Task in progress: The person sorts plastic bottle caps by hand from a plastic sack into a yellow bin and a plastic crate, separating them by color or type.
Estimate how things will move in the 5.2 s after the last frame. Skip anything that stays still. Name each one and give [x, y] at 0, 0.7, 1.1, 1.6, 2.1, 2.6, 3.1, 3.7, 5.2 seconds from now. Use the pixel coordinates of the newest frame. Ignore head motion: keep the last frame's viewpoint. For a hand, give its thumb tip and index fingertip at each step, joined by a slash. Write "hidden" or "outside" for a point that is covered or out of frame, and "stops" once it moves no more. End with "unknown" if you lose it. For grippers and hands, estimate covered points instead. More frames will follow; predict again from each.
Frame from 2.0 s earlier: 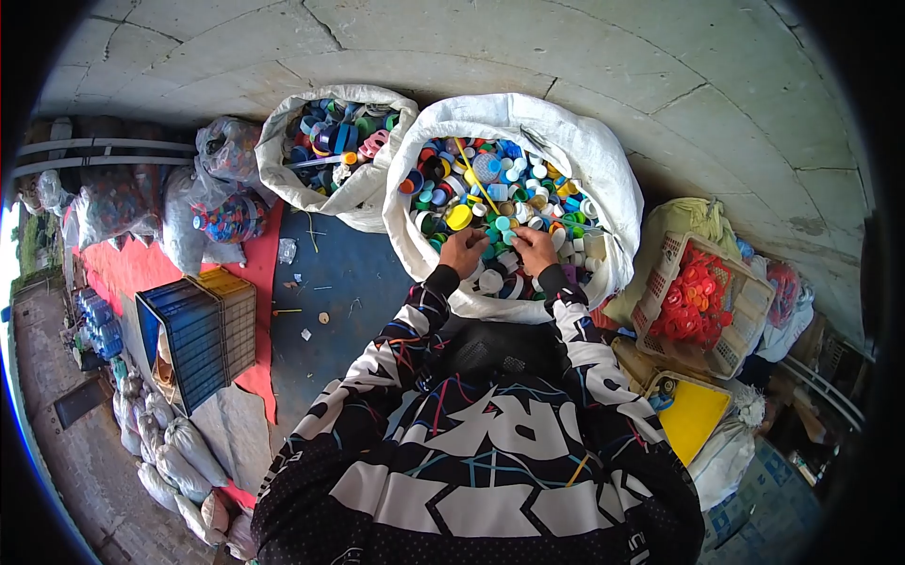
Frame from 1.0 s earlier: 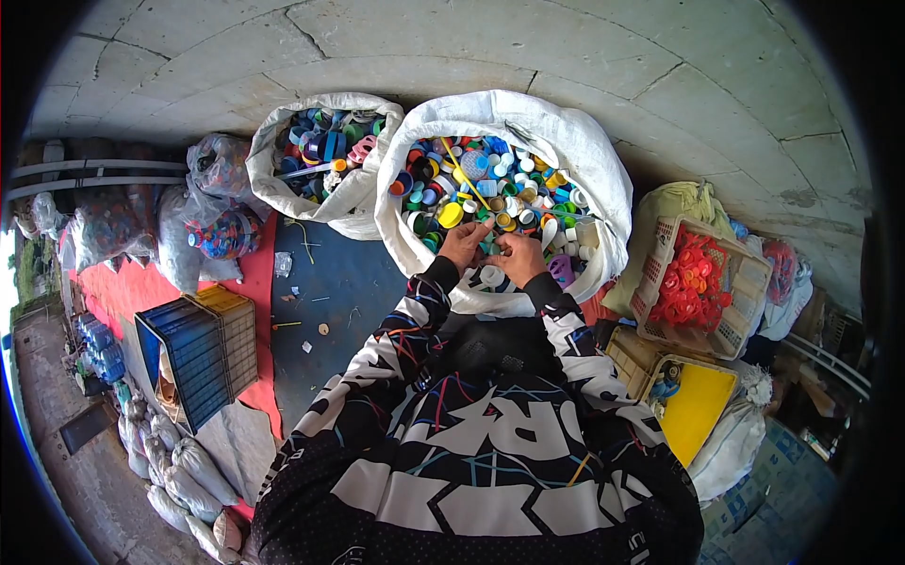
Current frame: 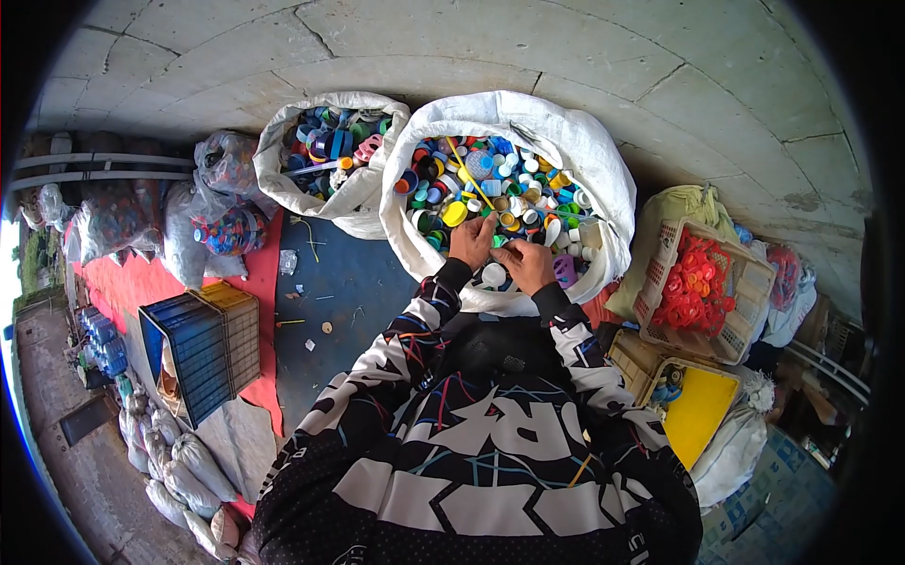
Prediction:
teal and white bottle cap: hidden hidden hidden hidden [509, 256] [523, 257] [539, 253] [538, 253] hidden
left hand: [495, 215]/[485, 236] [488, 224]/[482, 222] [491, 230]/[491, 229] [492, 232]/[486, 228] [496, 235]/[490, 231] [503, 235]/[497, 235] [510, 232]/[512, 245] [512, 227]/[521, 246] [507, 249]/[502, 250]
right hand: [492, 253]/[507, 255] [506, 262]/[509, 237] [510, 262]/[516, 226] [515, 263]/[514, 223] [510, 269]/[508, 233] [520, 270]/[523, 249] [532, 264]/[539, 245] [529, 265]/[540, 246] [516, 265]/[531, 264]

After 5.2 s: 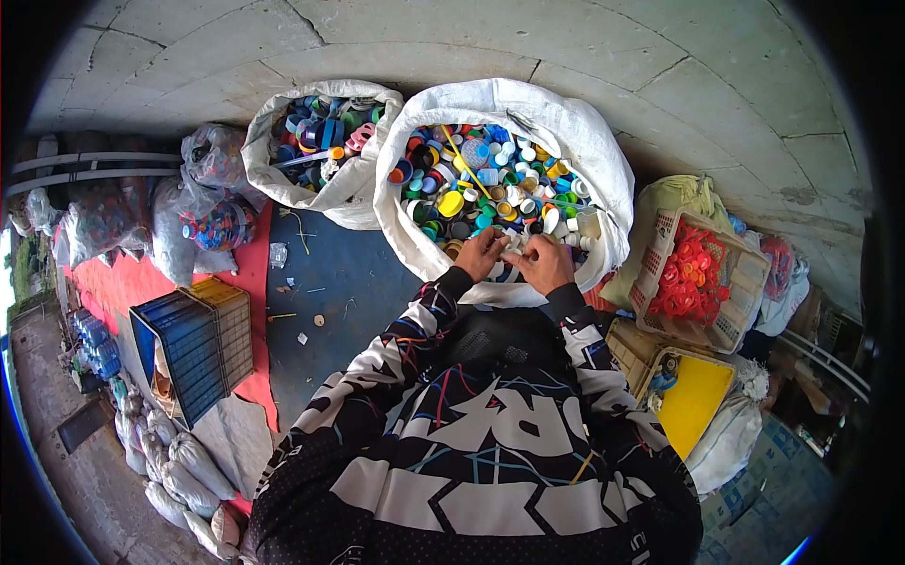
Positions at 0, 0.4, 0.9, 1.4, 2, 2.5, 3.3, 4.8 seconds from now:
handful of green bottle caps: hidden hidden [529, 257] [511, 250] [519, 253] [548, 242] [572, 203] [555, 229]
left hand: [506, 240]/[500, 240] [487, 240]/[489, 234] [491, 241]/[488, 238] [496, 241]/[498, 243] [509, 241]/[506, 236] [516, 256]/[516, 248] [503, 254]/[504, 254] [487, 225]/[485, 221]
right hand: [516, 257]/[531, 255] [537, 270]/[537, 255] [527, 256]/[526, 242] [509, 259]/[511, 235] [509, 257]/[517, 242] [543, 249]/[543, 240] [567, 202]/[569, 197] [553, 217]/[554, 205]

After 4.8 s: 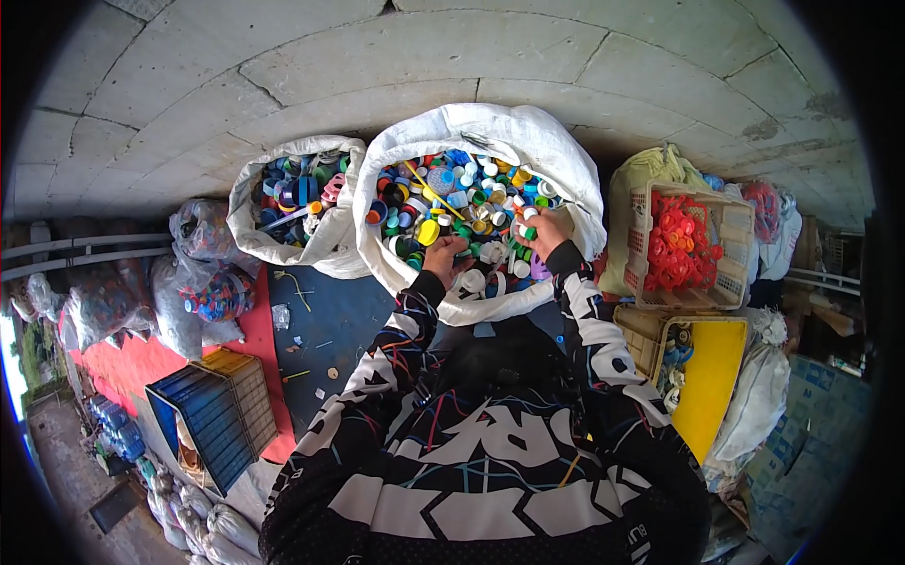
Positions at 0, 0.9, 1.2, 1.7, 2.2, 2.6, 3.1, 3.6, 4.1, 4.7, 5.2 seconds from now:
small blue bottle cap: hidden hidden hidden hidden hidden hidden hidden hidden [532, 224] [508, 243] [509, 252]
left hand: [464, 244]/[462, 241] [404, 267]/[402, 260] [399, 246]/[416, 241] [424, 263]/[432, 255] [395, 229]/[394, 227] [412, 225]/[408, 230] [425, 237]/[421, 239] [435, 220]/[429, 224] [505, 226]/[496, 242] [496, 241]/[506, 243] [498, 251]/[505, 251]
right hand: [524, 222]/[522, 211] [323, 190]/[324, 182] [427, 224]/[415, 206] [463, 263]/[457, 246] [467, 217]/[463, 211] [515, 193]/[512, 187] [530, 198]/[522, 190] [527, 209]/[526, 202] [516, 231]/[537, 225] [503, 256]/[507, 227] [505, 265]/[507, 242]

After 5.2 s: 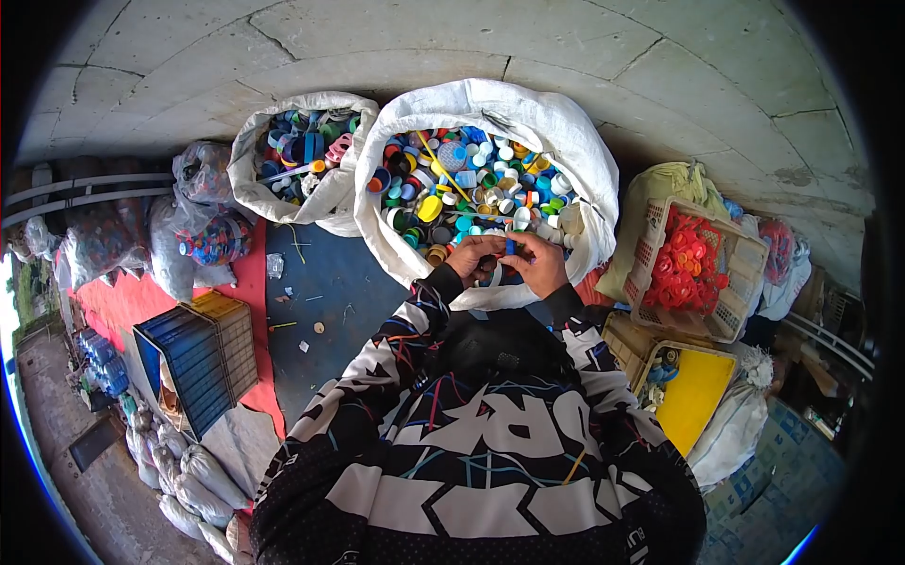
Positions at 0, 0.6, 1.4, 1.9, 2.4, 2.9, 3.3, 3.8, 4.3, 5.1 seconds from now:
left hand: [499, 244]/[507, 244] [497, 240]/[503, 237] [477, 291]/[471, 274] [482, 264]/[472, 263] [464, 246]/[463, 250] [472, 247]/[473, 255] [462, 250]/[458, 248] [456, 275]/[449, 264] [443, 251]/[435, 241] [455, 261]/[450, 261]
right hand: [503, 261]/[510, 237] [506, 249]/[511, 230] [520, 286]/[523, 271] [515, 272]/[518, 259] [492, 276]/[498, 249] [506, 254]/[498, 235] [504, 246]/[511, 224] [511, 256]/[519, 245] [503, 261]/[510, 261] [550, 253]/[539, 245]

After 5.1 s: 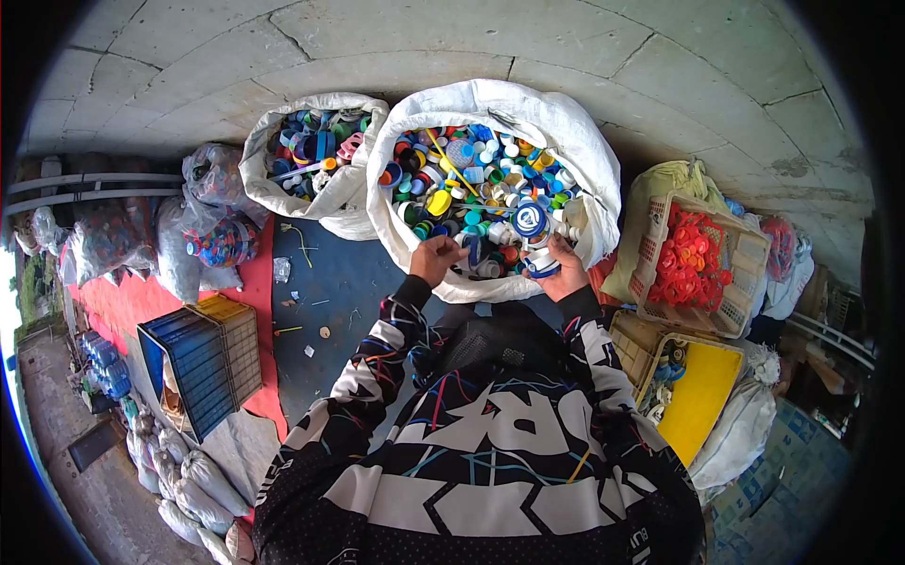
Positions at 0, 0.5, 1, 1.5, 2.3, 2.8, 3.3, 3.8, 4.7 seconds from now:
bunch of navy and white jug caps: [533, 237] [531, 235] [548, 263] [623, 370] [627, 475] [637, 471] hidden hidden hidden
navy jug cap with white logo: hidden [468, 239] [494, 250] [590, 355] [650, 440] [658, 430] hidden hidden hidden
left hand: [464, 250]/[459, 251] [443, 214]/[447, 219] [483, 231]/[489, 222] [621, 340]/[623, 340] [668, 437]/[664, 437] [674, 423]/[669, 422] [663, 389]/[648, 393] [506, 310]/[493, 315] [451, 255]/[444, 251]
right hand: [557, 238]/[546, 232] [553, 240]/[534, 232] [574, 261]/[551, 246] [650, 364]/[635, 350] [635, 487]/[633, 474] [640, 481]/[641, 472] [637, 441]/[639, 437] [640, 348]/[646, 339] [606, 212]/[626, 187]

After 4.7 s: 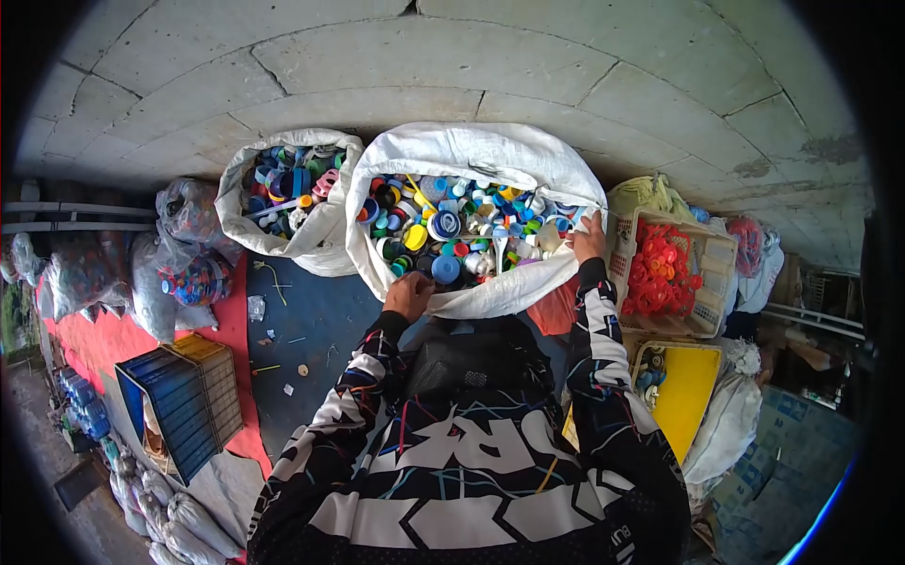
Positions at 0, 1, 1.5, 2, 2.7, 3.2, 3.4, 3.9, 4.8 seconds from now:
large white sack of mixed caps: [474, 222] [475, 215] [486, 213] [482, 220] [468, 223] [466, 222] [468, 222] [468, 222] [470, 203]
navy jug cap with white logo: [444, 225] [444, 222] [459, 245] hidden hidden hidden hidden hidden hidden
left hand: [431, 288]/[424, 284] [452, 228]/[424, 215] [465, 253]/[454, 233] [487, 300]/[473, 288] [436, 305]/[421, 293] [406, 285]/[397, 280] [423, 273]/[408, 277] [463, 269]/[458, 270] [422, 163]/[432, 161]
right hand: [577, 234]/[595, 209] [556, 229]/[572, 204] [580, 221]/[609, 207] [580, 249]/[586, 240] [518, 278]/[508, 263] [505, 308]/[499, 297] [494, 282]/[500, 274] [493, 222]/[491, 208] [487, 151]/[481, 135]

